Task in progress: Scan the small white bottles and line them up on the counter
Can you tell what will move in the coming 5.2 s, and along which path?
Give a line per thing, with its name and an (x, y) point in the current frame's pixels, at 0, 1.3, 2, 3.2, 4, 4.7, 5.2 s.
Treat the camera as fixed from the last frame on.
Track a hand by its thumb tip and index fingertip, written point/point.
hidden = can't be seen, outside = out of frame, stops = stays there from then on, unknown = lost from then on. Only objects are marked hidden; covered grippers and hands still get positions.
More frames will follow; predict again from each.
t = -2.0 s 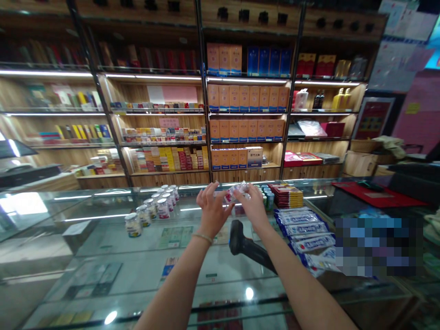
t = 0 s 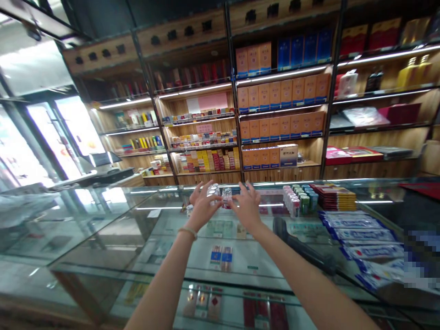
small white bottle with pink label: (226, 197) (208, 214) (208, 209) (209, 204) stops
left hand: (221, 202)/(222, 201) (203, 219)/(204, 207) (203, 212)/(206, 203) (203, 206)/(201, 194) (249, 191)/(244, 179) (277, 188)/(273, 179) (281, 196)/(282, 186)
right hand: (230, 200)/(231, 200) (215, 218)/(212, 205) (215, 212)/(210, 203) (214, 207)/(213, 192) (267, 188)/(265, 173) (302, 186)/(296, 175) (300, 202)/(296, 191)

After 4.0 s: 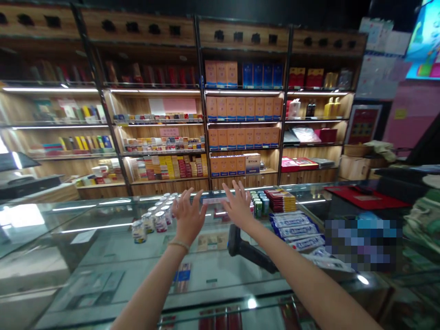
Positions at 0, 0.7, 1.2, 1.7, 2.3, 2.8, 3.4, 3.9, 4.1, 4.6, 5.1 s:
black handheld barcode scanner: (246, 249) (246, 249) (246, 249) (246, 249) (246, 249) (246, 249) (246, 249) (246, 249) (246, 249) (243, 246) (254, 232)
slim pink candy tin: hidden (251, 211) (251, 211) (250, 211) (242, 206) (242, 205) (238, 206) (233, 205) (232, 206) (231, 205) (230, 202)
left hand: (206, 204)/(201, 192) (233, 199)/(231, 190) (237, 206)/(238, 197) (236, 206)/(235, 197) (243, 211)/(239, 202) (239, 210)/(237, 206) (236, 209)/(235, 205) (232, 207)/(230, 204) (231, 208)/(229, 205) (230, 208)/(228, 205) (228, 206)/(226, 202)
right hand: (224, 200)/(223, 184) (255, 196)/(251, 185) (255, 211)/(251, 200) (255, 211)/(253, 207) (250, 204)/(251, 203) (252, 206)/(251, 202) (249, 208)/(247, 198) (240, 249)/(246, 224) (238, 259)/(247, 236) (243, 253)/(245, 241) (251, 242)/(247, 226)

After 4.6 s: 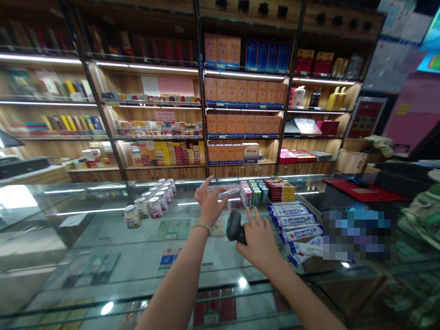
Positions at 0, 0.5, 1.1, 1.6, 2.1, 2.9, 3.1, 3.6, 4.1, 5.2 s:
black handheld barcode scanner: (240, 234) (252, 221) (251, 224) (244, 226) (241, 232) (247, 239) stops
slim pink candy tin: (229, 192) (228, 190) (226, 189) (224, 187) (225, 188) (226, 187) (227, 187) (232, 191) (229, 189) (175, 215)
left hand: (227, 195)/(225, 192) (225, 194)/(224, 190) (225, 194)/(223, 189) (223, 192)/(220, 188) (223, 193)/(221, 188) (226, 192)/(222, 188) (226, 191)/(222, 187) (233, 196)/(231, 193) (228, 196)/(226, 194) (174, 221)/(172, 216)
right hand: (239, 241)/(241, 229) (250, 231)/(245, 215) (247, 235)/(246, 222) (244, 234)/(247, 223) (239, 239)/(243, 227) (240, 208)/(243, 199) (239, 193)/(239, 184) (239, 187)/(241, 187) (231, 186)/(234, 184) (176, 211)/(178, 206)

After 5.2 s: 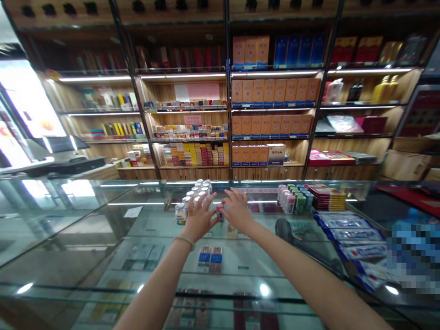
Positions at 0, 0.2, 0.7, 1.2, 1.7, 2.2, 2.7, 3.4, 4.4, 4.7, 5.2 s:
slim pink candy tin: (220, 212) (220, 213) (220, 212) (217, 199) (216, 191) (216, 188) stops
left hand: (218, 217)/(216, 213) (215, 217)/(214, 208) (211, 217)/(214, 202) (211, 214)/(213, 198) (209, 210)/(210, 196) (211, 210)/(210, 196) (211, 209)/(209, 194) (218, 207)/(219, 193) (266, 195)/(264, 181) (278, 193)/(277, 179) (284, 200)/(286, 191)
right hand: (221, 208)/(222, 203) (223, 214)/(223, 200) (224, 218)/(221, 203) (220, 206)/(218, 193) (219, 197)/(217, 185) unknown

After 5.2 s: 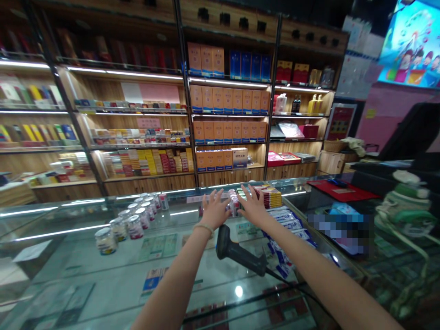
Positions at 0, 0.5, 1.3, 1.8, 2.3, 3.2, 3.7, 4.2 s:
slim pink candy tin: (235, 207) (234, 207) (213, 205) (211, 209) stops
left hand: (229, 211)/(232, 200) (232, 210)/(234, 206) (210, 207)/(210, 202) (209, 217)/(210, 210) (210, 219)/(209, 214) (204, 216)/(204, 211) stops
right hand: (239, 211)/(237, 195) (239, 207)/(237, 202) (216, 205)/(216, 201) (216, 207)/(215, 204) (223, 205)/(221, 201) (225, 210)/(221, 206) (222, 227)/(223, 209) (229, 261)/(235, 240)

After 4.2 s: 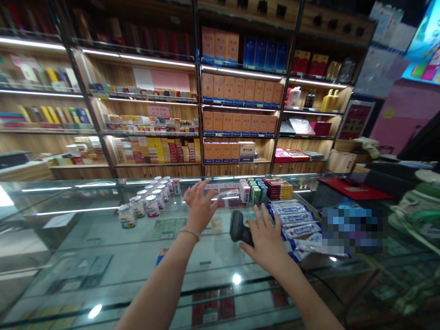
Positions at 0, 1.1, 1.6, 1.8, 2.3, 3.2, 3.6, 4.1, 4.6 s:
right hand: (241, 242)/(247, 223) (239, 243)/(239, 232) (237, 242)/(238, 226) (237, 242)/(238, 227) (243, 239)/(240, 226) (239, 242)/(242, 230) (235, 245)/(244, 227) (233, 200)/(235, 186) (233, 195)/(230, 184)

